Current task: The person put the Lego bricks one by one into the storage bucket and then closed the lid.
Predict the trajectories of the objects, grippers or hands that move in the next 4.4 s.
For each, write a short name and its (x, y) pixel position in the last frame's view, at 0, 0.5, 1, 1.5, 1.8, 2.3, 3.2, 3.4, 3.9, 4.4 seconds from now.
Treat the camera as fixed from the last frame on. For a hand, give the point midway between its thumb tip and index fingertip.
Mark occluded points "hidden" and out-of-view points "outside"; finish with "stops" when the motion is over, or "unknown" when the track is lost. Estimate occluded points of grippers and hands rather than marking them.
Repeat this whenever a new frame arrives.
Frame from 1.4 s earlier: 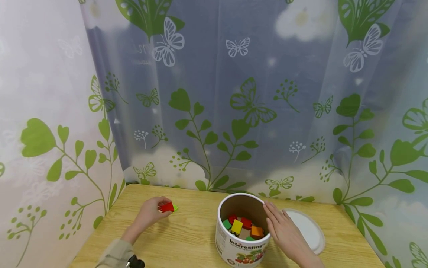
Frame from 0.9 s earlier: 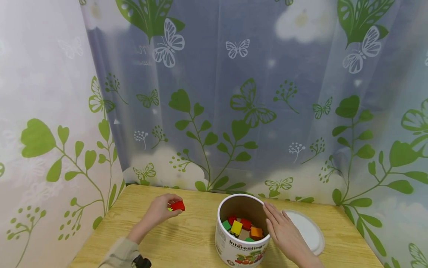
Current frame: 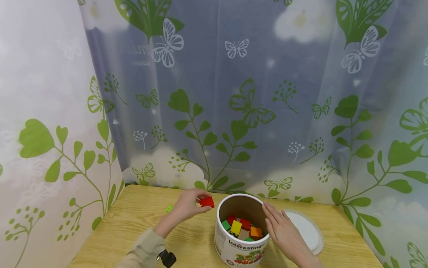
red toy brick: (207, 203) (228, 207) (242, 212) (246, 217) (245, 235) stops
left hand: (211, 199) (232, 204) (245, 209) (248, 213) (249, 212) (245, 203) (207, 191) (197, 192) (181, 200) (176, 205)

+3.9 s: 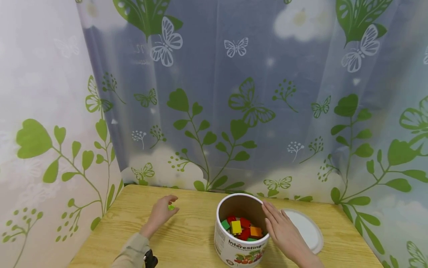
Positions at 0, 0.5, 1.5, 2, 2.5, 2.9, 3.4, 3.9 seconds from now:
lime green toy brick: (171, 208) (171, 209) (182, 206) (189, 208) (201, 202) (218, 202) (237, 208) (243, 215)
left hand: (180, 200) (175, 205) (186, 203) (193, 205) (205, 199) (220, 199) (238, 205) (244, 212)

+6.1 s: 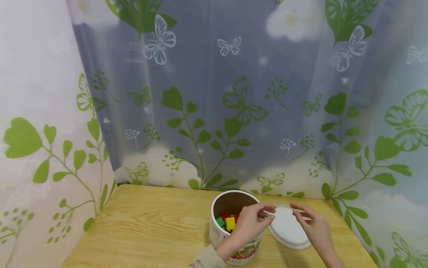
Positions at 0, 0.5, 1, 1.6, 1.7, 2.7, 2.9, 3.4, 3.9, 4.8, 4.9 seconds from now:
round white bucket lid: (289, 227) (289, 227) (289, 227) (295, 225) (298, 229) (308, 246) (312, 246) (325, 239) (329, 230) (300, 210) (295, 209)
left hand: (273, 208) (295, 226) (292, 243) (279, 244) (278, 243) (277, 239) (280, 235) (290, 224) (291, 214) (264, 195) (260, 194)
right hand: (288, 204) (310, 210) (310, 219) (311, 226) (313, 228) (322, 243) (326, 244) (338, 234) (343, 222) (315, 206) (311, 204)

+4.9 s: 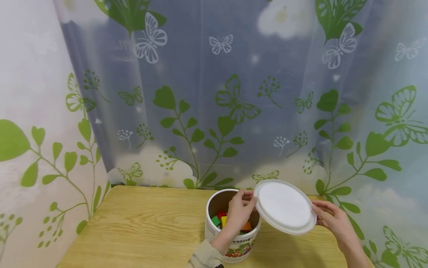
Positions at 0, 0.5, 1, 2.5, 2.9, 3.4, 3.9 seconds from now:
round white bucket lid: (285, 206) (258, 200) (238, 200) (237, 186) (236, 193) (234, 200) (234, 208)
left hand: (254, 192) (230, 187) (211, 187) (206, 183) (207, 182) (207, 188) (209, 196)
right hand: (304, 201) (281, 194) (261, 193) (264, 186) (261, 186) (258, 193) (257, 203)

